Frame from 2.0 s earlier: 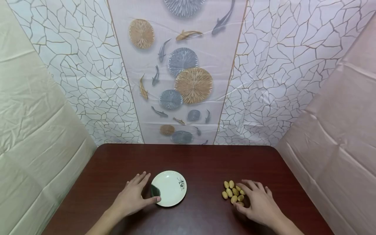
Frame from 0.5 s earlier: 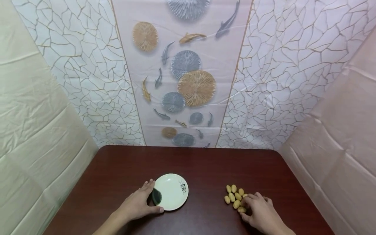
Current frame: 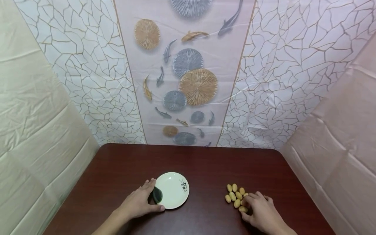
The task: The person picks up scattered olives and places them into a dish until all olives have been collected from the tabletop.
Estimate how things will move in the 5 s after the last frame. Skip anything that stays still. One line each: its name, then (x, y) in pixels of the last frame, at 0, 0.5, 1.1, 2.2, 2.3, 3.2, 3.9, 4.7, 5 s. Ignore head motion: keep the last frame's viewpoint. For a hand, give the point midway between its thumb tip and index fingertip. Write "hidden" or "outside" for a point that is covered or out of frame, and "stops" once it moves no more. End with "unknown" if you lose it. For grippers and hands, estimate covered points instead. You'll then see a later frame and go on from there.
yellow-green olive: (243, 209) (243, 208) (234, 200) (211, 194) (209, 194) (198, 191) (189, 189) (181, 192) (180, 195)
right hand: (244, 210) (244, 208) (236, 200) (214, 194) (212, 194) (200, 190) (192, 189) (185, 192) (185, 193)

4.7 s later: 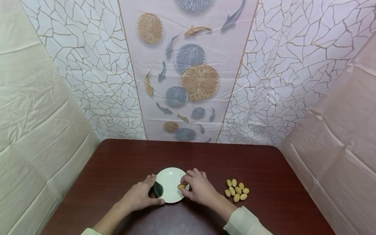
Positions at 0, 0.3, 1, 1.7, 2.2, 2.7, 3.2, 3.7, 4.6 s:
right hand: (186, 186) (186, 187) (191, 184) (203, 185) (212, 188) (221, 191) (226, 193) stops

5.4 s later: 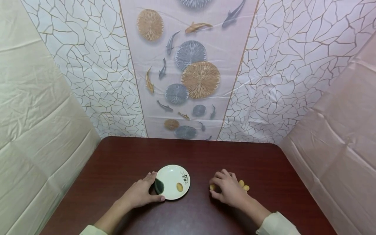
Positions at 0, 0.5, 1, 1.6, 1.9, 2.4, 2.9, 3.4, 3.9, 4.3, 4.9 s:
yellow-green olive: (212, 187) (203, 186) (195, 186) (189, 184) (188, 184) (180, 181) stops
right hand: (214, 187) (204, 186) (197, 186) (191, 184) (190, 183) (190, 182) (195, 181) (203, 180) (214, 182) (221, 185) (230, 188)

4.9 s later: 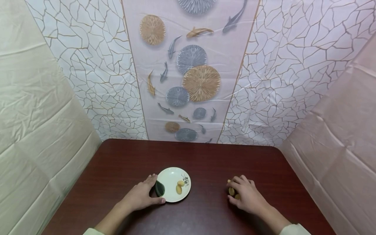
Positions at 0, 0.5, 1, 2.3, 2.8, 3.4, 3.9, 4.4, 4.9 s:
yellow-green olive: (231, 191) (232, 190) (231, 190) (218, 186) (206, 185) (192, 187) (185, 191) (182, 192) (180, 188)
right hand: (230, 190) (232, 191) (231, 192) (219, 186) (207, 186) (194, 188) (187, 191) (185, 192) (184, 191)

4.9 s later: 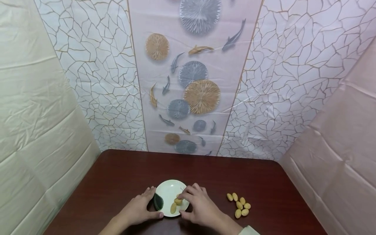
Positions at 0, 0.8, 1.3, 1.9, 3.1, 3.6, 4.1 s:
right hand: (182, 205) (192, 204) (197, 204) (205, 204) (218, 204) (222, 204) (225, 205)

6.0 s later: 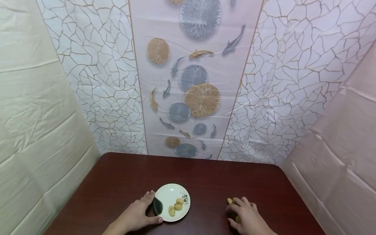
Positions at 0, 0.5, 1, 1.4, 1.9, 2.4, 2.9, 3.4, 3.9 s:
right hand: (230, 216) (231, 214) (231, 215) (232, 214) (235, 208) (235, 205) (234, 203) stops

